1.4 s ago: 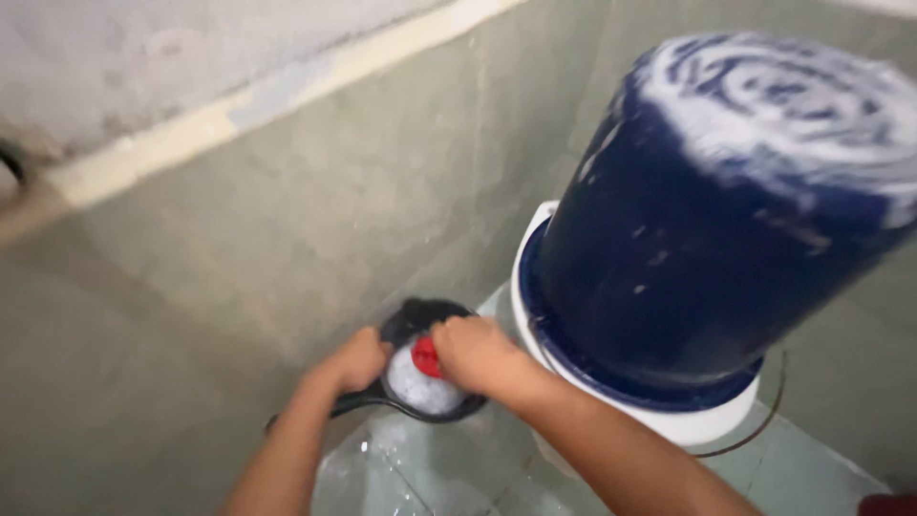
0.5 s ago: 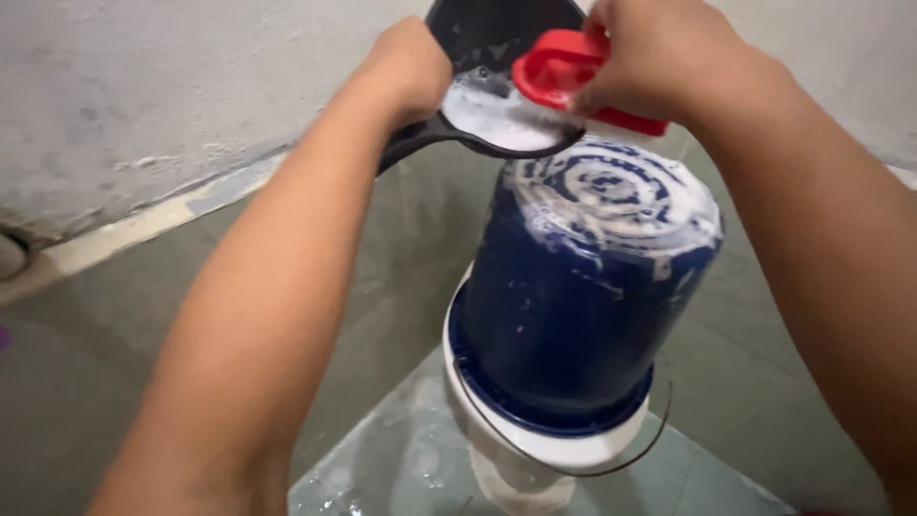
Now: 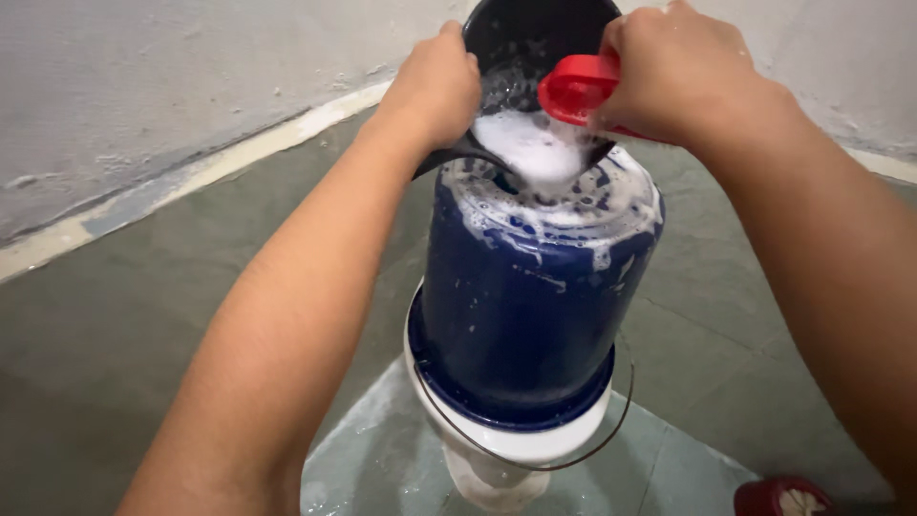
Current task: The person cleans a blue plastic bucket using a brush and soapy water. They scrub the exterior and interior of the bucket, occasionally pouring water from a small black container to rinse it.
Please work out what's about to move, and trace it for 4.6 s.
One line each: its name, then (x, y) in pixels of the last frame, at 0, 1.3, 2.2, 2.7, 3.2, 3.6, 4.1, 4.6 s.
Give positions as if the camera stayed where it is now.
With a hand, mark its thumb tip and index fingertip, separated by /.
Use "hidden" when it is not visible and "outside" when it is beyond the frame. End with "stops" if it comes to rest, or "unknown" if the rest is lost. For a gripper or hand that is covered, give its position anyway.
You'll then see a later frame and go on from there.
black plastic water dipper: (536, 89) (459, 94) (467, 61) (316, 196) (307, 316) (339, 411) (370, 476) (396, 468)
red scrub brush: (590, 97) (516, 116) (627, 90) (586, 126) (282, 296) (336, 423) (344, 417) (425, 316)
left hand: (469, 59)/(454, 48) (399, 72)/(382, 62) (405, 78)/(400, 88) (257, 220)/(255, 237) (267, 311)/(264, 323) (291, 418)/(285, 422) (328, 464)/(324, 462) (369, 459)/(362, 457)
right hand: (602, 123)/(616, 76) (525, 142)/(544, 99) (610, 99)/(667, 76) (548, 130)/(605, 123) (308, 320)/(330, 273) (334, 426)/(334, 422) (351, 453)/(379, 414) (412, 356)/(465, 336)

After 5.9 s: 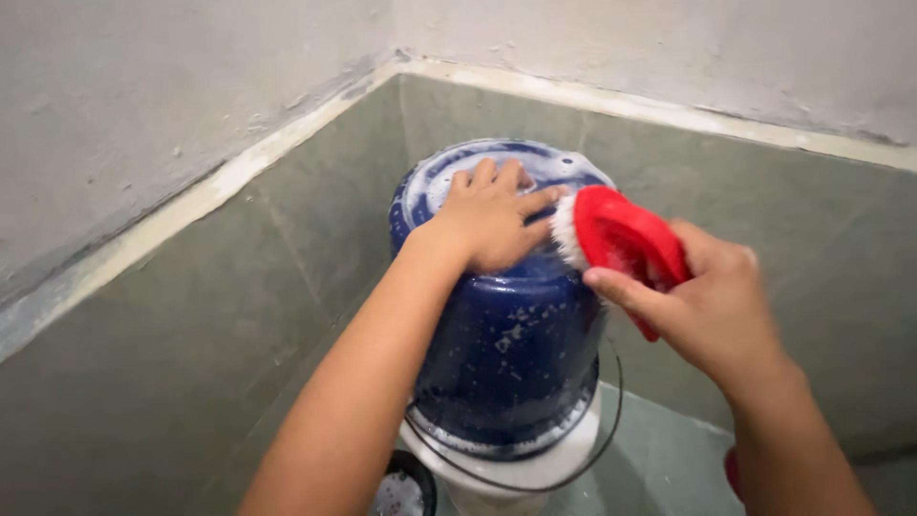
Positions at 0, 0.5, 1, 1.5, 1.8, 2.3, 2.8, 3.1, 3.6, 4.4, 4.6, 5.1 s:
red scrub brush: (623, 251) (596, 252) (590, 256) (514, 391) (522, 338) (496, 381) (514, 381) (532, 340) (526, 344) (555, 311) (525, 385) (593, 330)
blue plastic bucket: (509, 301) (504, 285) (503, 294) (508, 282) (507, 285) (505, 290) (515, 290) (515, 281) (514, 279) (511, 287) (517, 289) (496, 290)
left hand: (549, 225)/(558, 189) (548, 206)/(560, 167) (539, 213)/(557, 175) (543, 206)/(556, 174) (543, 213)/(557, 179) (542, 214)/(553, 181) (547, 214)/(542, 177) (534, 214)/(535, 189) (533, 205)/(528, 192) (544, 212)/(534, 174) (552, 225)/(532, 180) (497, 257)/(493, 195)
right hand: (596, 276)/(640, 255) (565, 298)/(620, 273) (546, 314)/(615, 307) (521, 415)/(526, 417) (528, 382)/(543, 385) (510, 405)/(516, 410) (508, 403)/(511, 402) (520, 378)/(545, 384) (523, 367)/(536, 379) (530, 352)/(574, 363) (520, 405)/(530, 411) (556, 365)/(616, 369)

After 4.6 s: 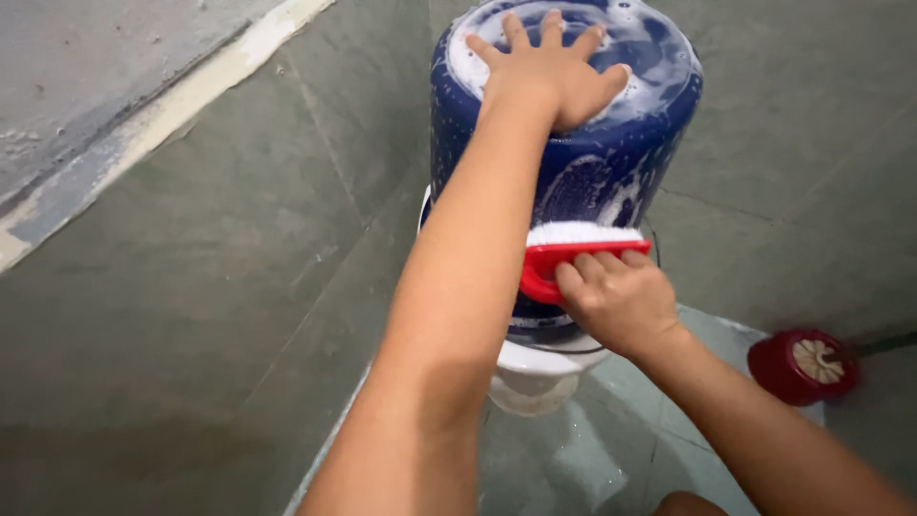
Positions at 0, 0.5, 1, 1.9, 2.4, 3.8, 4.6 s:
red scrub brush: (576, 259) (662, 195) (676, 165) (591, 262) (613, 238) (613, 228) (580, 280)
left hand: (623, 75)/(598, 26) (561, 108)/(554, 39) (576, 60)/(533, 72) (585, 80)/(584, 40) (577, 80)/(581, 41) (624, 80)/(618, 33) (624, 89)/(622, 40)
right hand: (568, 281)/(581, 284) (614, 235)/(684, 236) (630, 200)/(717, 194) (590, 285)/(601, 284) (627, 254)/(640, 258) (614, 252)/(641, 263) (591, 300)/(599, 301)

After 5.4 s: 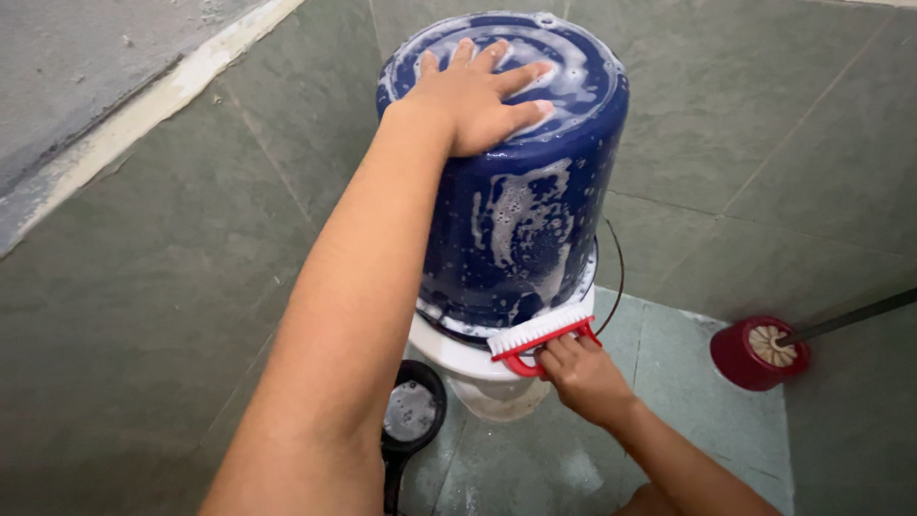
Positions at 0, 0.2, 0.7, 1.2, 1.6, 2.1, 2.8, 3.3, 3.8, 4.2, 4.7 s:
red scrub brush: (542, 340) (530, 349) (463, 380) (550, 207) (569, 183) (562, 193) (503, 304) (501, 273) (545, 256) (590, 176) (529, 191)
blue plastic bucket: (507, 179) (503, 180) (501, 189) (496, 191) (490, 185) (490, 181) (491, 183) (490, 183) (491, 183) (494, 188) (486, 185)
left hand: (543, 114)/(544, 65) (536, 121)/(543, 72) (549, 94)/(527, 56) (535, 96)/(544, 61) (550, 112)/(560, 72) (554, 110)/(569, 74) (559, 107)/(572, 70) (556, 108)/(569, 74) stops
right hand: (546, 374)/(541, 357) (538, 379)/(529, 366) (468, 409)/(463, 400) (504, 258)/(593, 246) (525, 237)/(604, 228) (521, 244)/(593, 243) (511, 325)/(515, 328) (508, 300)/(517, 302) (551, 274)/(570, 278) (555, 225)/(627, 213) (518, 238)/(541, 246)

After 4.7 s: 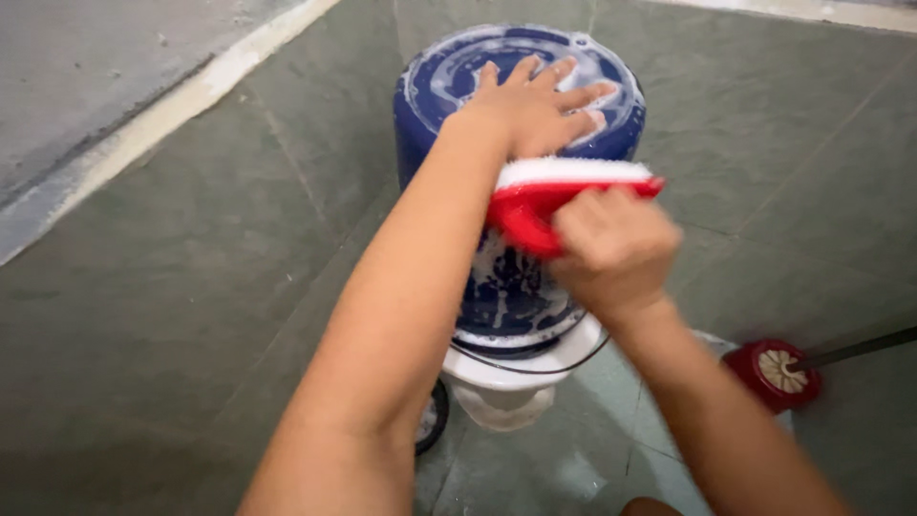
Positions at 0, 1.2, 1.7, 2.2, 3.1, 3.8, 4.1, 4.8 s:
red scrub brush: (566, 198) (513, 302) (515, 324) (524, 300) (613, 163) (568, 290) (546, 332) (541, 354)
left hand: (598, 123)/(609, 85) (588, 113)/(570, 70) (586, 112)/(562, 68) (585, 113)/(565, 68) (583, 116)/(575, 70) (596, 123)/(603, 82) (602, 127)/(606, 84) (608, 162)/(618, 104)
right hand: (552, 244)/(576, 253) (467, 316)/(461, 283) (475, 341)/(470, 316) (511, 325)/(510, 317) (626, 216)/(644, 208) (584, 319)/(584, 310) (551, 361)/(544, 344) (537, 383)/(535, 364)

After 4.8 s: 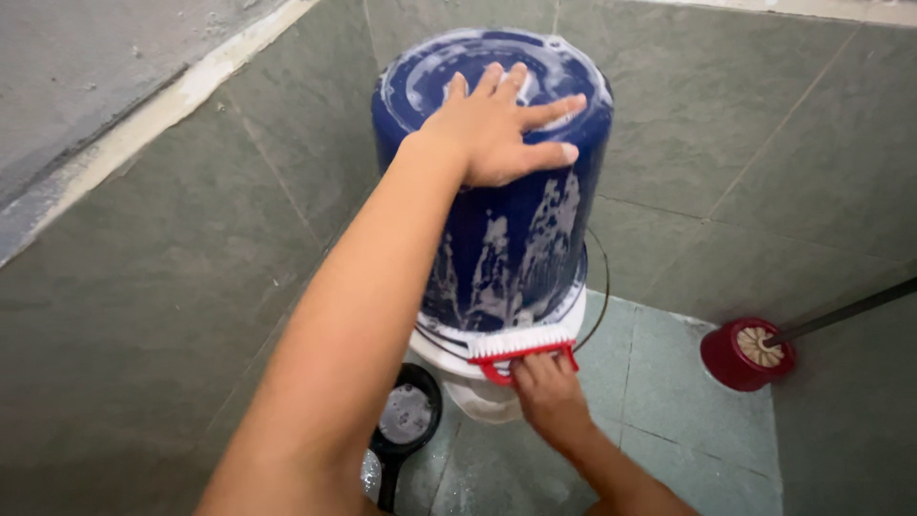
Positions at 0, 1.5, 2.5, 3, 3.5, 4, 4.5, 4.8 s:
red scrub brush: (521, 353) (471, 362) (557, 225) (565, 168) (544, 238) (521, 279) (517, 309) (536, 189)
blue plastic bucket: (497, 189) (487, 198) (485, 201) (482, 200) (479, 196) stops
left hand: (570, 160)/(579, 104) (535, 93)/(499, 56) (520, 107)/(521, 71) (528, 115)/(533, 74) (530, 109)/(532, 67) (525, 107)/(527, 65) (526, 108)/(528, 66) (535, 110)/(512, 50)
right hand: (519, 381)/(516, 363) (423, 395)/(437, 365) (515, 268)/(588, 254) (517, 221)/(597, 203) (500, 282)/(568, 265) (507, 307)/(532, 301) (504, 330)/(517, 332) (489, 230)/(561, 231)

